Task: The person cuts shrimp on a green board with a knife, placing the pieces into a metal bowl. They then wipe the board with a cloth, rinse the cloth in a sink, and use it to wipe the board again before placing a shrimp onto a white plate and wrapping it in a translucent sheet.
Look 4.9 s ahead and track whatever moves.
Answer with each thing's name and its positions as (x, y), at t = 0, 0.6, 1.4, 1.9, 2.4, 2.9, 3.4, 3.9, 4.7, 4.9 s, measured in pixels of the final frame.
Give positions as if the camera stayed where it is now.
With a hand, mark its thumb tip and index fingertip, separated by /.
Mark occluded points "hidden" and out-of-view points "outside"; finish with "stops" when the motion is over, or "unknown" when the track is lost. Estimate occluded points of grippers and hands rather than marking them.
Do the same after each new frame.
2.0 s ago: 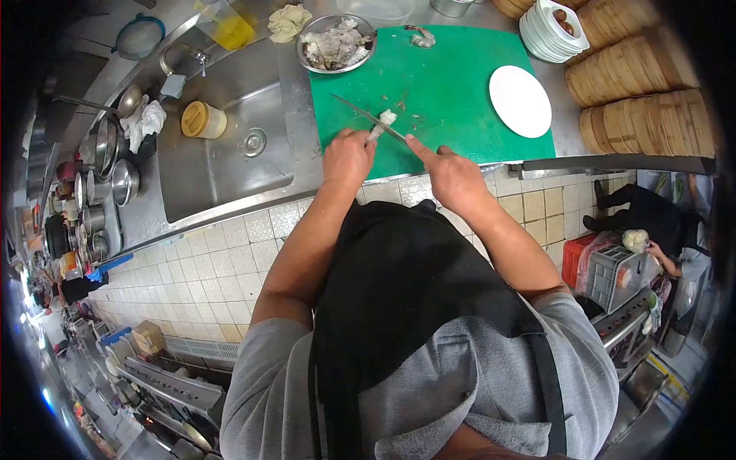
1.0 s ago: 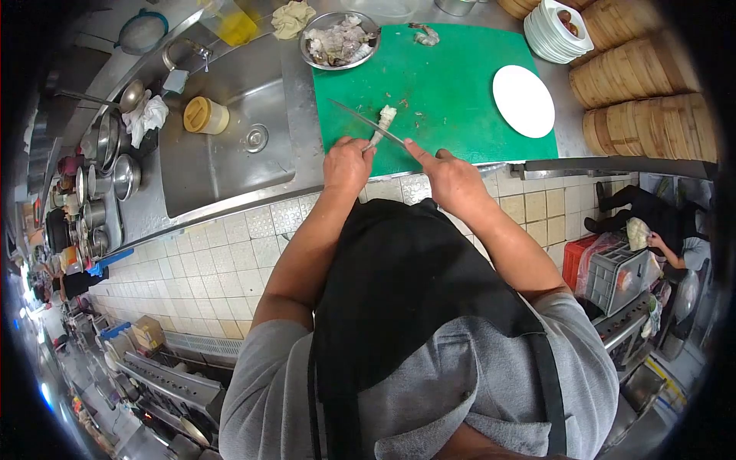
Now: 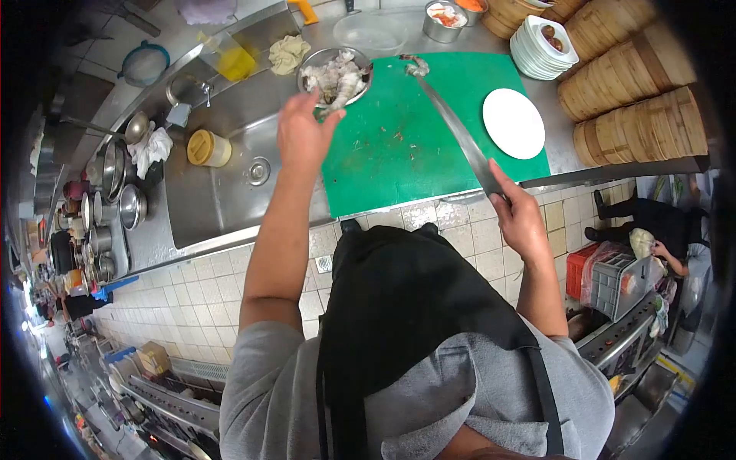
large kitchen knife: (470, 149) (497, 200) (444, 184) (440, 183) (444, 180) (434, 206) (448, 184) (443, 179) (422, 161) (415, 157)
raw peeled shrimp: (416, 67) (422, 74) (370, 139) (374, 129) (374, 129) (372, 135) (396, 145) stops
left hand: (341, 112)/(328, 103) (418, 84)/(419, 72) (376, 138)/(357, 141) (375, 134)/(368, 127) (375, 134)/(369, 124) (372, 134)/(362, 131) (392, 153)/(390, 141) (390, 155)/(385, 149) stops
right hand: (494, 200)/(492, 165) (508, 252)/(513, 224) (467, 219)/(461, 189) (461, 210)/(452, 182) (465, 203)/(456, 175) (456, 232)/(446, 205) (472, 223)/(466, 193) (475, 219)/(459, 189) (454, 197)/(439, 167) (451, 196)/(435, 167)

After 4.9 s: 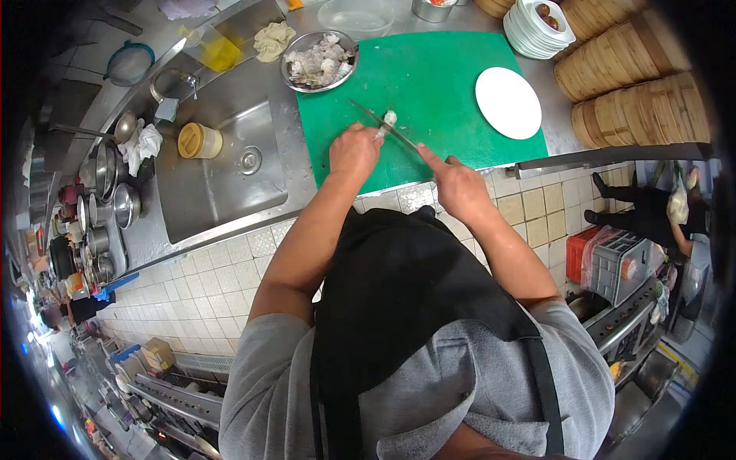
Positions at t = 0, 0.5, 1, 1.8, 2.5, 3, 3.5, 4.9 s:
large kitchen knife: (405, 139) (400, 143) (393, 148) (436, 146) (430, 163) (427, 148) (430, 165) (353, 159)
raw peeled shrimp: (386, 123) (385, 126) (379, 126) (365, 125) hidden hidden hidden hidden
metal bowl of shrimp: (320, 60) (320, 60) (320, 60) (320, 60) (315, 62) (348, 45) stops
left hand: (379, 142)/(376, 133) (375, 149)/(370, 142) (372, 155)/(368, 149) (360, 148)/(352, 145) (284, 60)/(268, 52) (323, 63)/(319, 64) (223, 172)/(224, 168) (189, 228)/(192, 221)
right hand: (443, 179)/(426, 149) (439, 180)/(422, 153) (442, 187)/(418, 156) (453, 180)/(447, 149) (431, 194)/(439, 167) (426, 174)/(432, 150) (429, 193)/(437, 169) (363, 182)/(370, 158)

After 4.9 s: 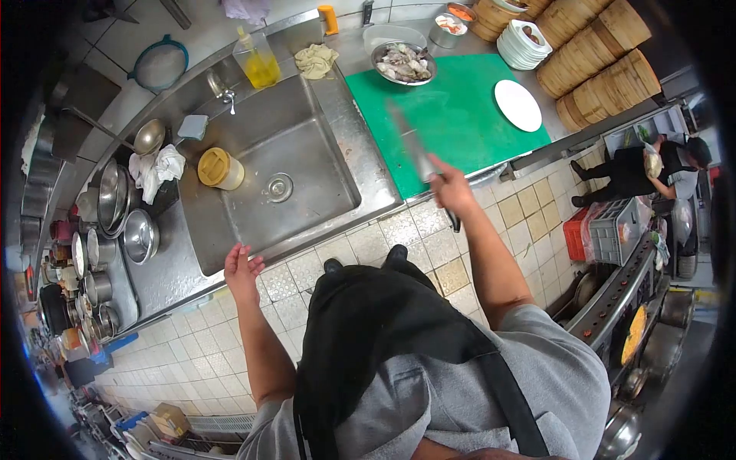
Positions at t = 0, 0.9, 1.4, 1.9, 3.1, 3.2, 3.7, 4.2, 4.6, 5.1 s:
large kitchen knife: (421, 159) (395, 187) (416, 162) (502, 188) (408, 172) (404, 171) (360, 143) (273, 134) (321, 133) (395, 25)
curved metal faucet spout: (214, 80) (214, 80) (214, 80) (214, 80) (220, 73) (225, 70) (215, 78) stops
left hand: (240, 249)/(238, 243) (236, 241)/(234, 236) (322, 239)/(312, 215) (397, 216)/(386, 174) (258, 99)/(243, 109) (249, 90)/(244, 105) (271, 106)/(272, 108) (267, 118)/(266, 127) (261, 108)/(259, 117) (262, 203)/(256, 201)
right hand: (435, 176)/(434, 157) (414, 200)/(412, 179) (423, 188)/(424, 167) (502, 203)/(508, 187) (402, 189)/(408, 168) (396, 189)/(403, 168) (349, 164)/(346, 138) (287, 140)/(273, 129) (328, 147)/(317, 132) (413, 26)/(405, 23)

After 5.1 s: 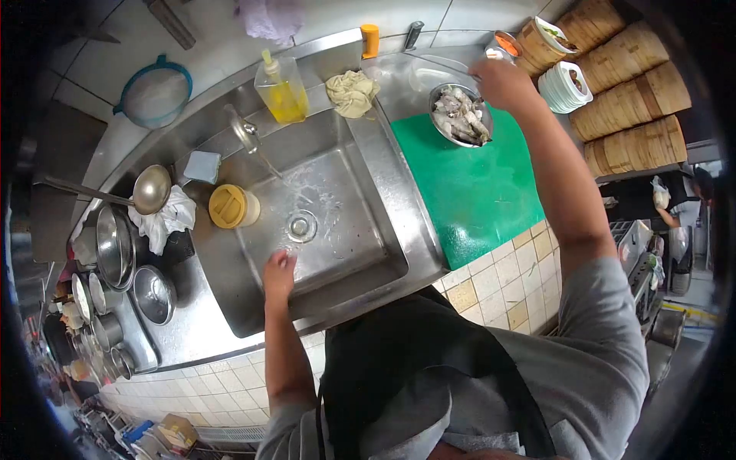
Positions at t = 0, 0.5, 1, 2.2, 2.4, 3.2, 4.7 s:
large kitchen knife: (453, 64) (410, 22) (392, 37) stops
metal bowl of shrimp: (461, 115) (461, 115) (461, 115) (461, 115) (461, 115) (461, 115) (373, 129)
pale yellow cloth: (352, 93) (352, 93) (352, 102) (276, 172) (265, 171) (266, 176) (511, 108)
left hand: (293, 257)/(285, 252) (282, 300)/(273, 294) (283, 300)/(276, 291) (263, 176)/(266, 167) (255, 159)/(270, 150) (256, 156)/(253, 146) (341, 154)/(334, 155)
right hand: (484, 80)/(473, 71) outside (349, 125)/(348, 113) (285, 142)/(286, 148) (265, 154)/(271, 163) (270, 196)/(268, 184) (507, 119)/(510, 114)

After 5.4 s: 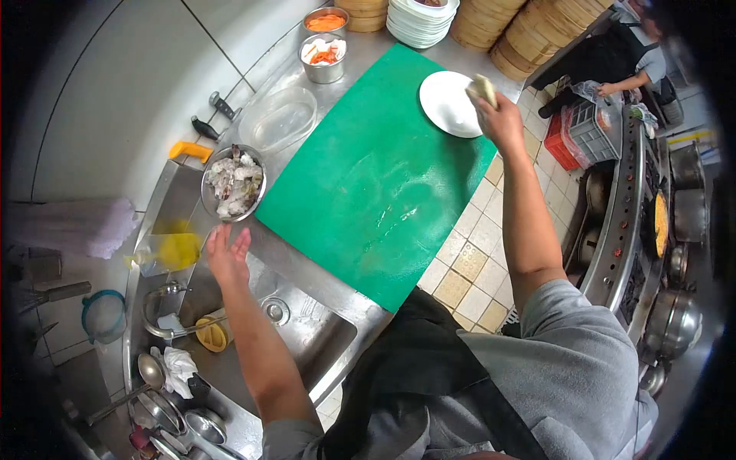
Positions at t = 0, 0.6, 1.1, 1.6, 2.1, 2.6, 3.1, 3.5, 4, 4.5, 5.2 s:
pale yellow cloth: (483, 91) (426, 128) (314, 235) (333, 241) (422, 171) (229, 251) (360, 312) (282, 431) (350, 340) (314, 282) (304, 278)
round white plate: (452, 103) (433, 83) (433, 83) (433, 83) (433, 83) (433, 83) (433, 83) (433, 83) (433, 83) (433, 83) (429, 95)
left hand: (220, 228)/(221, 227) (269, 356)/(267, 353) (270, 373)/(269, 370) (270, 414)/(269, 410) (281, 451)/(279, 447) (284, 435)/(284, 429) (297, 449)/(298, 443) (305, 459)/(305, 455) (325, 391)/(305, 382) (331, 285)/(313, 264) (176, 293)/(182, 293)
right hand: (471, 102)/(474, 97) (433, 142)/(434, 140) (345, 214)/(329, 207) (355, 248)/(350, 234) (421, 186)/(424, 162) (253, 249)/(244, 246) (373, 315)/(367, 306) (287, 428)/(284, 420) (363, 346)/(351, 332) (461, 214)/(457, 196) (428, 139)/(418, 116)

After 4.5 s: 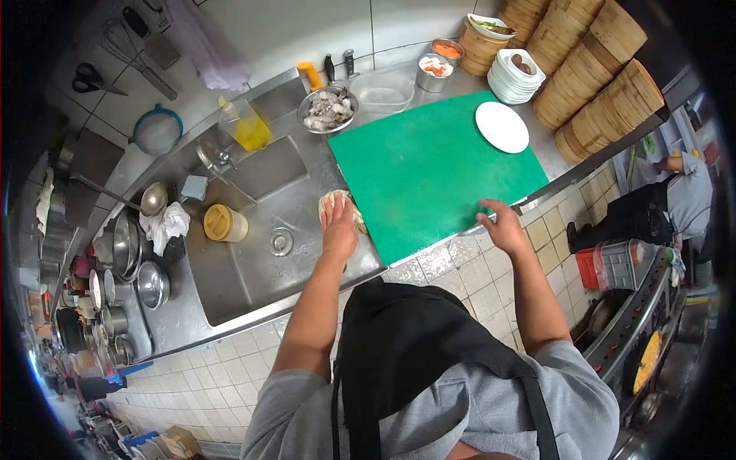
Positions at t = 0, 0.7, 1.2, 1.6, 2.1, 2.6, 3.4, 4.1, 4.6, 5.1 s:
round white plate: (501, 127) (495, 133) (424, 168) stops
clear plastic container: (382, 92) (382, 92) (382, 92) (382, 92) (388, 92) (430, 115) stops
raw peeled shrimp: hidden hidden hidden hidden hidden hidden (422, 169) (451, 164) (449, 158) (441, 153)
left hand: (351, 223)/(348, 200) (226, 160)/(229, 165) (227, 160)/(235, 168) (224, 167)/(228, 172) (282, 234)/(273, 234) (343, 118)/(339, 112) (416, 174)/(407, 159) (439, 171)/(437, 163) (437, 167)/(437, 159) (435, 163)/(432, 153)
right hand: (479, 216)/(482, 203) (480, 164)/(481, 145) (434, 214)/(420, 196) (422, 174)/(415, 159) (411, 106)/(410, 104) (469, 140)/(464, 126) (422, 162)/(416, 167) (458, 170)/(448, 157) (452, 166)/(444, 154) (444, 161)/(440, 148)

